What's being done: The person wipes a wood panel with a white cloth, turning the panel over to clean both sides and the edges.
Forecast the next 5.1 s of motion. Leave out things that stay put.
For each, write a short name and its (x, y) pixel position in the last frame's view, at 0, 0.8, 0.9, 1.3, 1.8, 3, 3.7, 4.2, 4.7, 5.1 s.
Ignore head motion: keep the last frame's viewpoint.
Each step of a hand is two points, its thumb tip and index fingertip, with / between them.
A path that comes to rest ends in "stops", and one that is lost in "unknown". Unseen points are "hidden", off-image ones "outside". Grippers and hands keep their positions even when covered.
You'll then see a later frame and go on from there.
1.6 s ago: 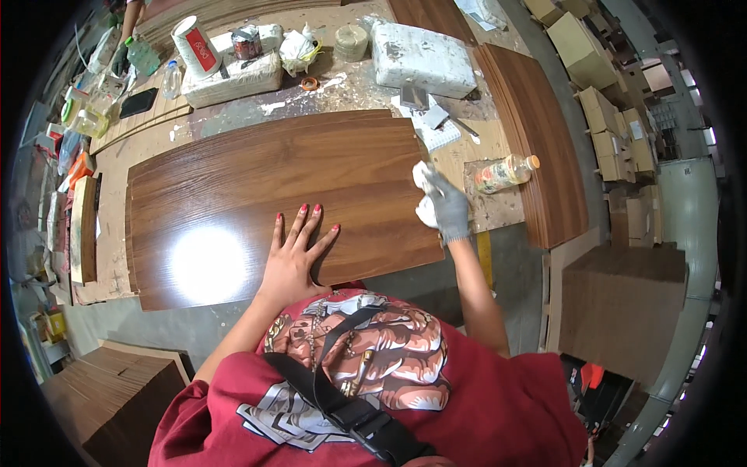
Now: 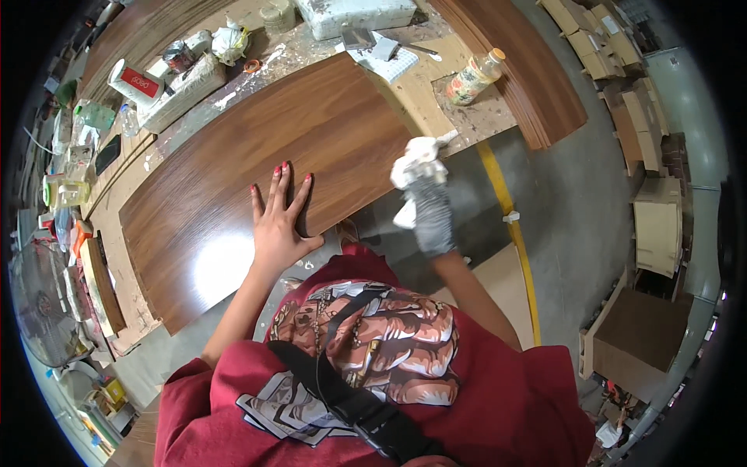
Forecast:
brown wood-grain panel: (259, 181) (259, 181) (259, 181) (259, 181) (259, 181) (259, 181) (259, 181) (259, 181) (241, 167) (226, 183)
white cloth: (417, 169) (364, 207) (364, 206) (411, 179) (420, 182) (410, 158) (330, 207) (179, 318) (162, 244) (145, 243)
left hand: (314, 240)/(310, 176) (309, 237)/(309, 179) (308, 238)/(309, 179) (307, 241)/(310, 181) (306, 241)/(311, 181) (286, 267)/(271, 215) (210, 342)/(174, 325) (201, 345)/(188, 332) (185, 313)/(197, 311) (182, 323)/(187, 311)
right hand: (408, 195)/(400, 171) (366, 225)/(358, 202) (364, 221)/(361, 200) (415, 179)/(418, 167) (426, 169)/(430, 162) (401, 171)/(404, 149) (326, 226)/(318, 202) (203, 332)/(181, 325) (168, 245)/(157, 240) (152, 247)/(141, 241)

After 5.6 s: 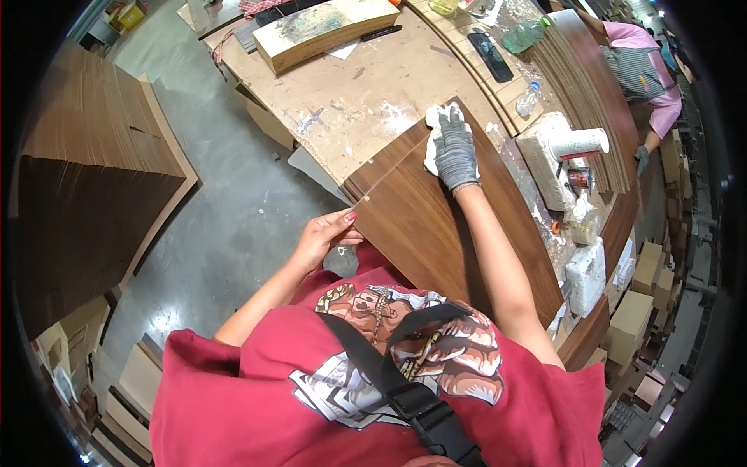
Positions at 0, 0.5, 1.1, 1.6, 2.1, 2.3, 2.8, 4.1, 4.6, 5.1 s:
brown wood-grain panel: (469, 224) (473, 247) (473, 247) (473, 247) (473, 247) (473, 247) (473, 247) (473, 247) (473, 247) (478, 255)
white cloth: (440, 132) (421, 218) (471, 165) (544, 281) (540, 273) (535, 322) (524, 340) (438, 149) (537, 271) (528, 332)
left hand: (347, 216)/(360, 213) (302, 178)/(328, 187) (410, 141)/(414, 133) (434, 135)/(427, 109) (433, 132)/(427, 106) (425, 132)/(419, 106) (427, 126)/(421, 100) (318, 125)/(330, 117) (400, 149)/(387, 120) (396, 112)/(379, 107)
right hand: (437, 140)/(440, 116) (420, 236)/(416, 216) (466, 167)/(472, 150) (542, 270)/(547, 265) (537, 273)/(549, 270) (538, 311)/(549, 315) (528, 331)/(539, 334) (424, 156)/(439, 138) (537, 266)/(547, 270) (550, 322)/(545, 324)

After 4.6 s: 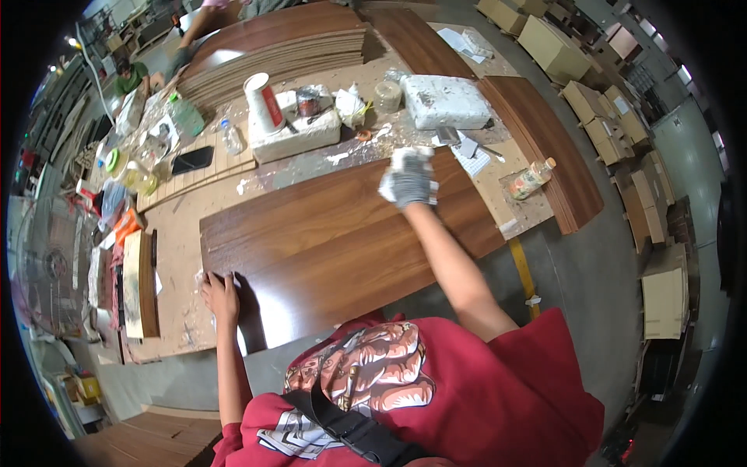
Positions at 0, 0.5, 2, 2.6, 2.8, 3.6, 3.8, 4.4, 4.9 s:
brown wood-grain panel: (348, 242) (355, 231) (279, 250) (322, 240) (331, 238) (358, 217) (351, 226) (343, 245) (342, 222)
white cloth: (404, 172) (474, 199) (437, 182) (140, 275) (214, 257) (551, 172) (541, 176) (503, 200) (513, 193)
left hand: (230, 272)/(211, 268) (209, 258)/(206, 265) (154, 251)/(158, 235) (131, 270)/(140, 236) (134, 264)/(135, 239) (117, 272)/(121, 260) (110, 294)/(123, 286) (99, 309)/(110, 307) (100, 281)/(111, 276)
right hand: (395, 172)/(409, 159) (472, 171)/(477, 175) (444, 172)/(450, 137) (137, 281)/(131, 259) (203, 252)/(195, 222) (565, 147)/(556, 140) (558, 167)/(551, 154) (511, 191)/(501, 190) (525, 185)/(522, 177)

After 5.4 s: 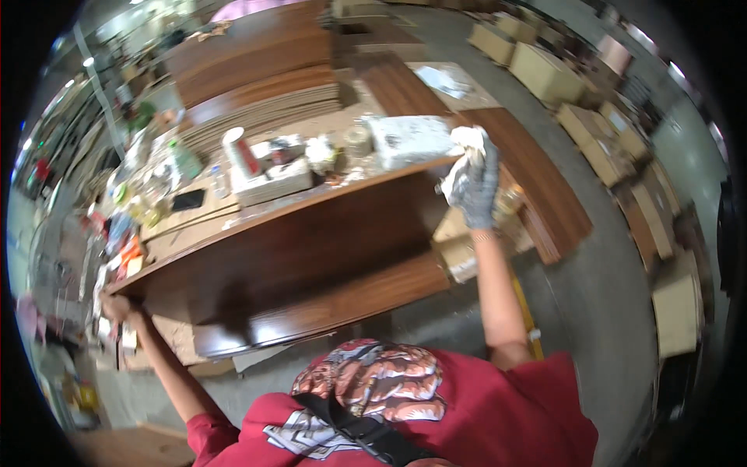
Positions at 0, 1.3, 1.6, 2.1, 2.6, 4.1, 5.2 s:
brown wood-grain panel: (303, 243) (299, 254) (297, 245) (302, 240) (296, 257) (270, 250) (285, 252)
white cloth: (462, 159) (536, 212) (525, 247) (506, 206) (529, 176) (113, 266) (481, 159)
plastic bottle with orange cap: (509, 202) (508, 210) (537, 208) (491, 219) (494, 214) stops
left hand: (100, 290)/(108, 284) (100, 287)/(111, 281) (97, 286)/(103, 278) (97, 290)/(108, 288) (102, 290)/(114, 285) (129, 275)/(121, 273) (118, 286)/(120, 274)
right hand: (475, 158)/(476, 140) (542, 194)/(548, 193) (533, 227)/(530, 221) (508, 197)/(513, 188) (533, 160)/(533, 150) (121, 293)/(111, 274) (498, 152)/(491, 127)

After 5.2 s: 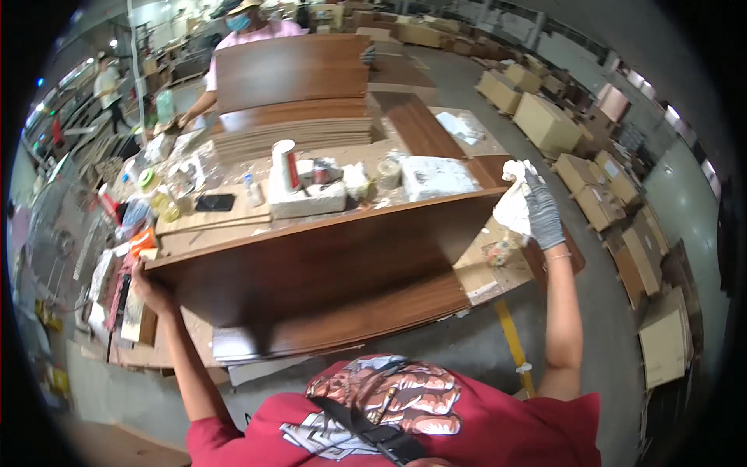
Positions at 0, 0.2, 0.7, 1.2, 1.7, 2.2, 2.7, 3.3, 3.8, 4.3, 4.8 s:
brown wood-grain panel: (333, 263) (328, 257) (327, 264) (344, 266) (341, 265) (354, 249) (348, 263) (351, 319) (337, 252) (331, 273) (315, 295)
white cloth: (514, 201) (488, 217) (184, 273) (239, 263) (507, 209) (460, 270) (476, 240) (500, 271) (493, 242) (532, 198) (355, 243)
left hand: (146, 263)/(151, 252) (152, 261)/(153, 246) (149, 255)/(161, 243) (133, 269)/(145, 261) (125, 270)/(131, 261) (128, 247)/(141, 242) (130, 285)/(143, 276) (204, 348)/(210, 337) (191, 268)/(196, 267) (179, 294)/(184, 276) (164, 294)/(171, 285)
right hand: (527, 196)/(524, 176) (489, 205)/(484, 186) (180, 269)/(172, 238) (239, 273)/(226, 242) (518, 198)/(512, 190) (472, 249)/(464, 249) (485, 219)/(479, 220) (505, 256)/(498, 250) (503, 225)/(492, 223) (538, 202)/(539, 198) (381, 270)/(365, 251)

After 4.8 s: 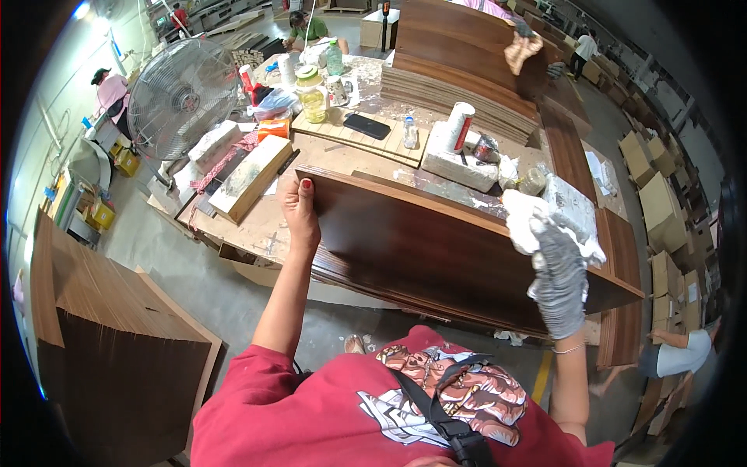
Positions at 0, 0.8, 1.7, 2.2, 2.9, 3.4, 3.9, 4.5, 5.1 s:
brown wood-grain panel: (461, 251) (493, 259) (473, 256) (502, 265) (508, 273) (598, 319) (623, 373) (607, 372) (614, 347)
white cloth: (529, 222) (386, 136) (635, 291) (577, 318) (557, 373) (545, 446) outside (556, 465) (566, 442)
left hand: (306, 180)/(315, 176) (286, 158)/(314, 150) (259, 164)/(264, 148) (260, 187)/(260, 176) (315, 201)/(308, 195) (532, 185)/(530, 185) (644, 299)/(639, 294) (615, 287)/(609, 280) (609, 337)/(617, 322)
right hand: (538, 256)/(535, 234) (378, 193)/(365, 153) (641, 301)/(644, 285) (592, 306)/(590, 307) (574, 370)/(577, 357) (565, 448)/(567, 440) outside (571, 460)/(567, 460) (582, 435)/(576, 436)

